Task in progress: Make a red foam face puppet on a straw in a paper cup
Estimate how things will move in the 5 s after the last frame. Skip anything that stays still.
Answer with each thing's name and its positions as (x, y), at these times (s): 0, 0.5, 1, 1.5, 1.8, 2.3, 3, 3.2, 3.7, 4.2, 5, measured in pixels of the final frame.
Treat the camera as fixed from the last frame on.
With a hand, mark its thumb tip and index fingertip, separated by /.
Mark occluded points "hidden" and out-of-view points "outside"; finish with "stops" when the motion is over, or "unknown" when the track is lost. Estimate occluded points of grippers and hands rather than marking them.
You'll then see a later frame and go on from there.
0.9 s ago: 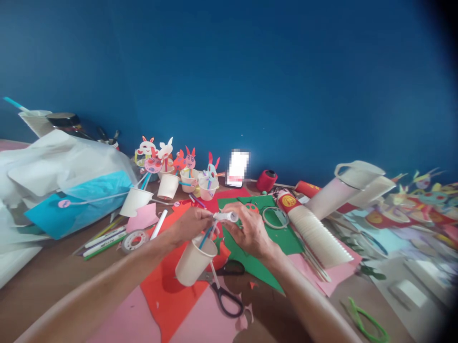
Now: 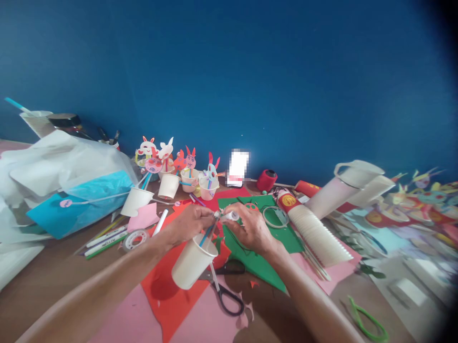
white paper cup with blue straw: (194, 261) (193, 266) (190, 267) (191, 269) (189, 269) (188, 270) (189, 269) (188, 272) (190, 269) (189, 254) (206, 249)
white glue stick: (230, 216) (230, 218) (229, 218) (228, 218) (230, 219) (231, 219) (231, 218) (230, 218) (229, 218) (239, 208) (216, 200)
left hand: (218, 219)/(216, 230) (217, 226)/(219, 236) (218, 225)/(218, 238) (217, 229)/(219, 239) (219, 225)/(218, 238) (219, 225)/(219, 240) (218, 227)/(220, 240) (218, 230)/(220, 242) (219, 229)/(219, 243) (214, 216)/(215, 226) (217, 212)/(223, 208)
right hand: (229, 220)/(226, 214) (227, 223)/(224, 215) (228, 225)/(225, 216) (226, 223)/(223, 217) (228, 225)/(224, 218) (228, 225)/(225, 217) (227, 225)/(224, 216) (227, 224)/(224, 216) (227, 223)/(223, 216) (241, 211)/(238, 205) (225, 210)/(225, 210)

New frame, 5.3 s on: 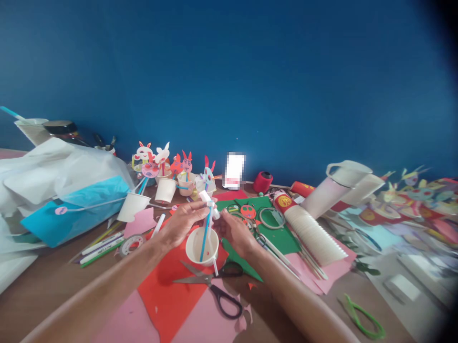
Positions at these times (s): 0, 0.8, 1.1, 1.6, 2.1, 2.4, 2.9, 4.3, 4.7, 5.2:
white paper cup with blue straw: (203, 247) (201, 245) (201, 245) (201, 245) (201, 245) (200, 245) (200, 245) (197, 240) (193, 228) (198, 231)
white glue stick: (210, 205) (209, 205) (209, 206) (210, 205) (211, 207) (211, 205) (211, 206) (209, 203) (196, 192) (199, 194)
left hand: (212, 211)/(216, 206) (210, 208)/(216, 204) (210, 209)/(217, 209) (211, 209)/(217, 209) (211, 210)/(216, 214) (210, 209)/(216, 207) (210, 208)/(217, 205) (207, 204)/(213, 201) (196, 193)/(201, 187) (197, 195)/(203, 189)
right hand: (223, 210)/(214, 221) (218, 215)/(215, 220) (222, 210)/(213, 225) (222, 210)/(214, 224) (222, 210)/(213, 225) (218, 217)/(217, 224) (219, 216)/(217, 222) (225, 211)/(218, 219) (206, 246)/(206, 214) (199, 255)/(207, 213)

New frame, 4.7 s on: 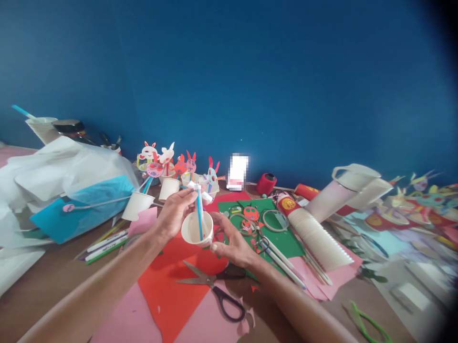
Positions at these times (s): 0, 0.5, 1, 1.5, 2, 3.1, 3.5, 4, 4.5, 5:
white paper cup with blue straw: (198, 229) (202, 231) (207, 230) (206, 231) (204, 232) (203, 231) (203, 231) (202, 231) (196, 249) (189, 269)
white glue stick: (200, 192) (203, 194) (206, 196) (203, 197) (202, 198) (201, 200) (201, 201) (192, 190) stops
left hand: (201, 193)/(205, 187) (202, 196)/(207, 190) (205, 199)/(211, 194) (208, 205)/(214, 203) (207, 208)/(212, 209) (204, 210)/(209, 206) (205, 210)/(209, 210) (197, 198)/(202, 198) (190, 192)/(196, 188) (191, 192)/(196, 188)
right hand: (210, 247)/(210, 215) (202, 256)/(211, 213) (211, 244)/(210, 217) (206, 247)/(208, 221) (206, 247)/(210, 223) (212, 239)/(214, 231) (218, 232)/(217, 236) (219, 233)/(219, 236) (214, 245)/(214, 248) (209, 257)/(206, 258)

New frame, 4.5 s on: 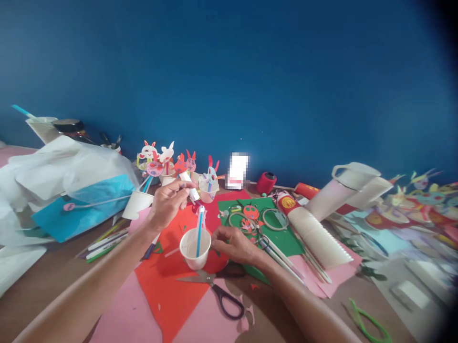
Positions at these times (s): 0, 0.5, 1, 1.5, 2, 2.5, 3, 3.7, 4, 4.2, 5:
white paper cup with blue straw: (195, 248) (189, 267) (186, 257) stops
white glue stick: (190, 186) (191, 186) (198, 198) (205, 206) (211, 211) (213, 210) (212, 211) (207, 210) stops
left hand: (190, 191)/(196, 187) (191, 191)/(196, 187) (197, 199)/(202, 197) (204, 208)/(209, 207) (210, 214)/(216, 213) (207, 215)/(214, 214) (210, 210)/(213, 206) (209, 209)/(212, 204) stops
right hand: (213, 243)/(214, 247) (208, 256)/(206, 256) (207, 257)/(207, 254) (221, 221)/(220, 220) (215, 222)/(213, 222) (213, 222)/(214, 224) (210, 223)/(212, 224) (257, 202)/(255, 203) (260, 205)/(256, 206) (260, 204)/(258, 205) (254, 208)/(256, 209)

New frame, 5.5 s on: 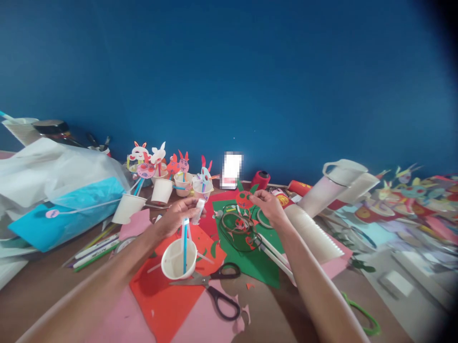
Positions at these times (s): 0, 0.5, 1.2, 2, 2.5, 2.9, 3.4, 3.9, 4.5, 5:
white glue stick: (199, 211) (200, 211) (196, 211) (194, 221) (193, 233) stops
red foam face with green ears: (245, 199) (218, 194) (213, 198) (216, 199) (211, 202) (206, 203) (191, 200) (181, 211) (179, 213) (177, 214)
left hand: (201, 209)/(204, 203) (202, 212)/(206, 205) (200, 207)/(203, 198) (196, 225)/(199, 218) (192, 208)/(195, 213) (179, 215)/(185, 211) (188, 225)/(189, 223) (186, 227)/(192, 218) stops
right hand: (251, 196)/(254, 200) (228, 190)/(231, 195) (223, 196)/(226, 200) (225, 195)/(228, 199) (221, 197)/(225, 201) (218, 199)/(221, 203) (206, 196)/(210, 201) (197, 204)/(202, 209) (195, 206)/(200, 210) (193, 207)/(199, 211)

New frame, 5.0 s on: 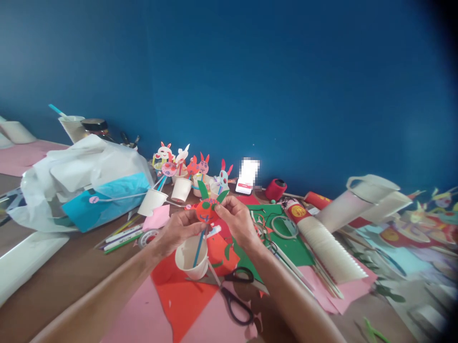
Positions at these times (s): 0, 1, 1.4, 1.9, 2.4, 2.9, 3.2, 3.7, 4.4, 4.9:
white paper cup with blue straw: (192, 257) (189, 256) (190, 256) (192, 256) (192, 256) (196, 255) (195, 256) (204, 252) (214, 237) (216, 236)
red foam face with green ears: (208, 210) (203, 205) (204, 206) (205, 207) (204, 207) (204, 208) (204, 208) (212, 202) (232, 189) (233, 187)
left hand: (207, 225)/(211, 216) (203, 218)/(206, 213) (204, 218)/(205, 217) (202, 220)/(209, 214) (200, 219)/(202, 221) (201, 220)/(201, 223) (201, 220)/(203, 221) (188, 222)/(196, 213) (207, 248)/(218, 229) (210, 239)/(220, 227)
right hand: (217, 206)/(222, 211) (206, 215)/(203, 213) (203, 216)/(202, 213) (206, 216)/(204, 212) (204, 218)/(203, 211) (203, 218)/(200, 220) (204, 218)/(201, 226) (213, 213)/(208, 214) (230, 200)/(225, 200) (232, 198)/(227, 195)

